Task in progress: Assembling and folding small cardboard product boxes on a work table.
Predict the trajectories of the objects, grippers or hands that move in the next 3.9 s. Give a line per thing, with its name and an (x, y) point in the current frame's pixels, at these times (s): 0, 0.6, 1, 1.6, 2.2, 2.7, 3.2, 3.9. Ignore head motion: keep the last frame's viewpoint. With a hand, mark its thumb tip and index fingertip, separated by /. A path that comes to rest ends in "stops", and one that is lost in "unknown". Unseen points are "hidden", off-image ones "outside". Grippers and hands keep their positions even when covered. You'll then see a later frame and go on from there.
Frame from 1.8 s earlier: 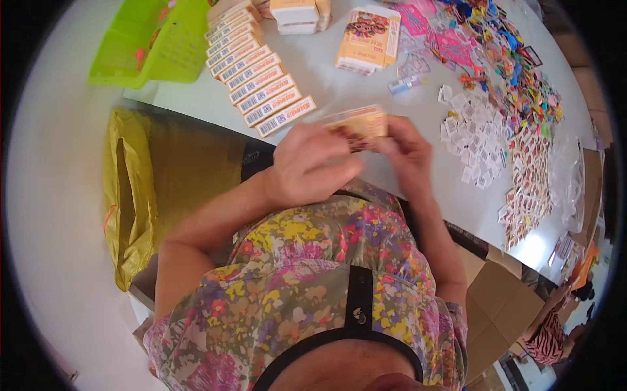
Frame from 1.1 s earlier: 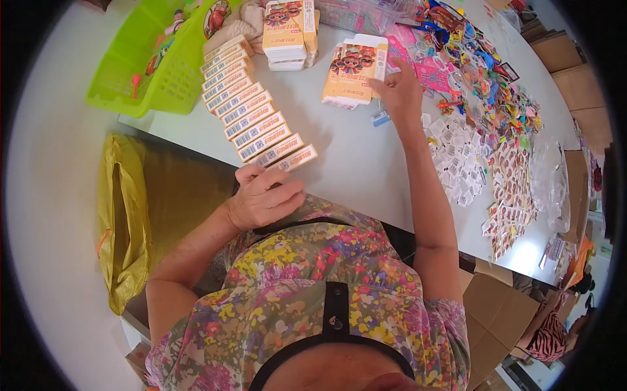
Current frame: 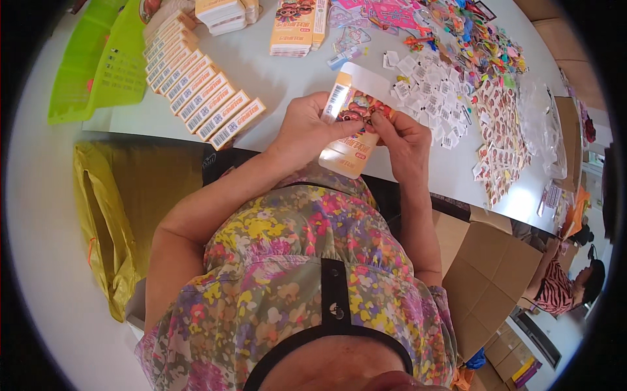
small yellow printed cardboard box: (355, 122) (350, 159) (350, 164) (347, 167) (339, 95) (342, 127) (340, 120) (331, 102)
left hand: (360, 128)/(356, 102) (347, 139)/(350, 118) (356, 130)/(349, 127) (344, 142)/(344, 142) (352, 136)/(334, 74) (341, 161)/(355, 104) (343, 159)/(347, 97) (341, 133)/(327, 79)
right hand: (375, 118)/(370, 116) (371, 144)/(372, 130) (379, 142)/(375, 138) (373, 157)/(371, 153) (362, 71)/(361, 66) (363, 55)/(359, 47) (370, 65)/(376, 50) (379, 44)/(384, 31)

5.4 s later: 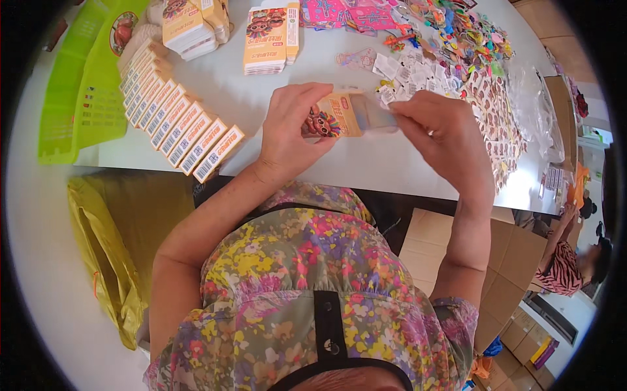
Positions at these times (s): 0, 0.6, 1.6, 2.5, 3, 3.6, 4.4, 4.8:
small yellow printed cardboard box: (331, 117) (334, 123) (334, 119) (332, 115) (329, 117) (329, 124) (331, 122) (346, 122)
yellow-backed sticker strip: hidden hidden hidden hidden hidden hidden (495, 111) (420, 82)
small white barcode sachet: hidden hidden hidden (404, 74) (376, 98) (344, 126) (349, 123) (371, 124)
left hand: (331, 132)/(329, 88) (338, 143)/(328, 94) (337, 139)/(325, 90) (340, 139)/(323, 92) (343, 142)/(322, 97) (340, 149)/(320, 98) (345, 148)/(325, 96) (356, 146)/(340, 98)
right hand: (402, 121)/(394, 107) (395, 75)/(399, 67) (390, 63)/(392, 63) (396, 74)/(395, 70) (366, 114)/(360, 101) (476, 95)/(482, 93) (496, 104)/(495, 107) (451, 77)/(445, 72)

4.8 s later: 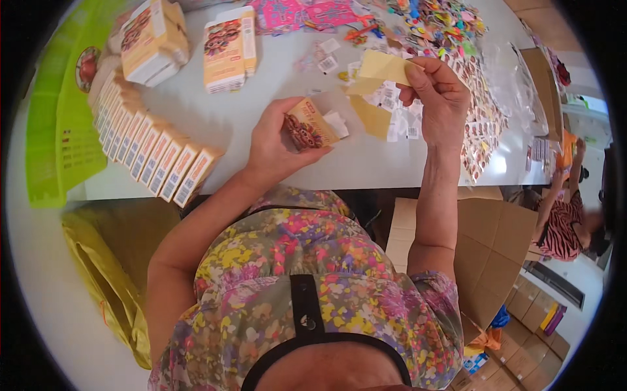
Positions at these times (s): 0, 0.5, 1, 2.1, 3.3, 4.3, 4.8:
small yellow printed cardboard box: (311, 126) (330, 128) (321, 121) (375, 145) (363, 131) (310, 110) (308, 108)
yellow-backed sticker strip: (380, 76) (348, 95) (352, 129) hidden (406, 135) hidden hidden
pink and blue foil packet: (331, 13) hidden hidden hidden hidden (325, 9) (348, 5)
small white barcode sachet: (336, 124) (343, 132) hidden (381, 143) hidden hidden hidden
left hand: (324, 148)/(302, 103) (325, 168)/(329, 105) (320, 149)/(329, 97) (358, 172)/(373, 125) (363, 154)/(363, 106) (325, 128)/(299, 85) (325, 125)/(298, 80)
right hand: (412, 67)/(406, 61) (373, 90)/(368, 86) (361, 138)/(351, 118) (382, 141)/(378, 139) (415, 136)/(415, 126) (342, 21)/(335, 8) (376, 2)/outside

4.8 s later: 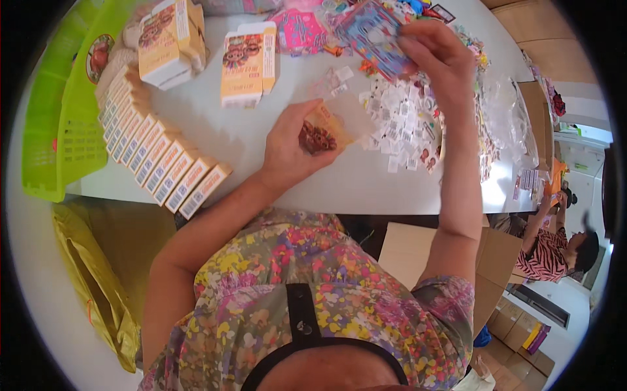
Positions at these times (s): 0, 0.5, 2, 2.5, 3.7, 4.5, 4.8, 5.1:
small yellow printed cardboard box: (322, 132) (331, 138) (362, 135) (357, 130) (328, 143) (338, 179) (315, 215) (314, 219)
pink and blue foil packet: (375, 39) (352, 128) (331, 136) (332, 134) (338, 113) (343, 136) hidden hidden
left hand: (335, 150)/(317, 104) (330, 149)/(321, 109) (334, 164)/(313, 112) (334, 165)/(314, 114) (342, 153)/(321, 108) (322, 174)/(316, 129) (304, 186)/(306, 161) (311, 174)/(307, 166)
right hand: (403, 42)/(402, 25) (379, 138)/(362, 125) (402, 63)/(405, 57) (404, 58)/(402, 51) (360, 132)/(361, 116) (351, 155)/(371, 131) (328, 178)/(330, 163) (333, 177)/(330, 171)

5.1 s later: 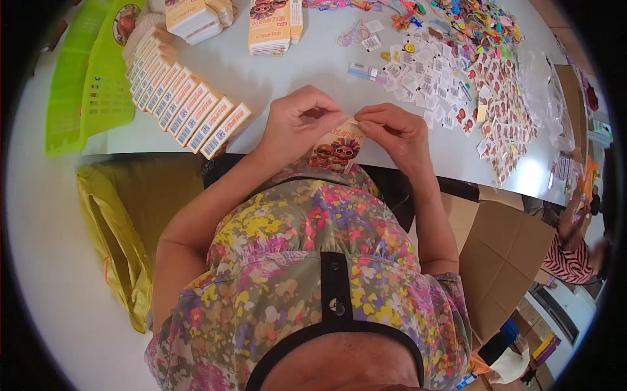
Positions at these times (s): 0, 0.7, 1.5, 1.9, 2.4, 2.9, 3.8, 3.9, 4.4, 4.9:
small yellow printed cardboard box: (337, 148) (336, 149) (230, 128) (236, 135) stops
small yellow printed cardboard box: (273, 22) (273, 22) (273, 22) (283, 17) (302, 5) (293, 4) (375, 123) (369, 119) (345, 124) (347, 158)
left hand: (340, 119)/(336, 112) (334, 146)/(336, 134) (238, 146)/(228, 126) (252, 160)/(232, 144) (313, 119)/(308, 95) (315, 110)/(305, 82) (380, 131)/(380, 111) (368, 129)/(363, 99) (340, 144)/(322, 85) (339, 134)/(342, 118)
right hand: (364, 125)/(361, 119) (364, 149)/(359, 136) (274, 103)/(272, 84) (294, 22)/outside (328, 13)/outside (329, 9)/outside (402, 117)/(397, 113) (388, 115)/(384, 108) (368, 125)/(384, 96) (366, 135)/(366, 128)

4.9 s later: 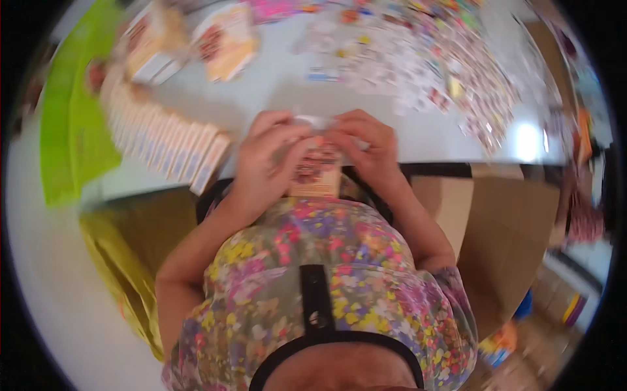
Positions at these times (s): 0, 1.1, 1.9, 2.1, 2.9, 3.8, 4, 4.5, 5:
small yellow printed cardboard box: (315, 164) (328, 171) (322, 104) (317, 103) (332, 97) (323, 100) stops
small white barcode sachet: hidden hidden hidden (396, 58) (353, 76) hidden hidden hidden hidden
left hand: (301, 143)/(299, 126) (293, 151)/(299, 135) (332, 129)/(315, 78) (333, 129)/(316, 79) (334, 120)/(319, 78) (337, 119)/(311, 78) stops
right hand: (329, 137)/(327, 130) (343, 161)/(342, 152) (393, 48)/(395, 45) (390, 60)/(393, 51) (364, 76)/(363, 71) (452, 81)/(450, 80) (459, 75)/(458, 72) (458, 77)/(453, 64) (463, 77)/(465, 82)

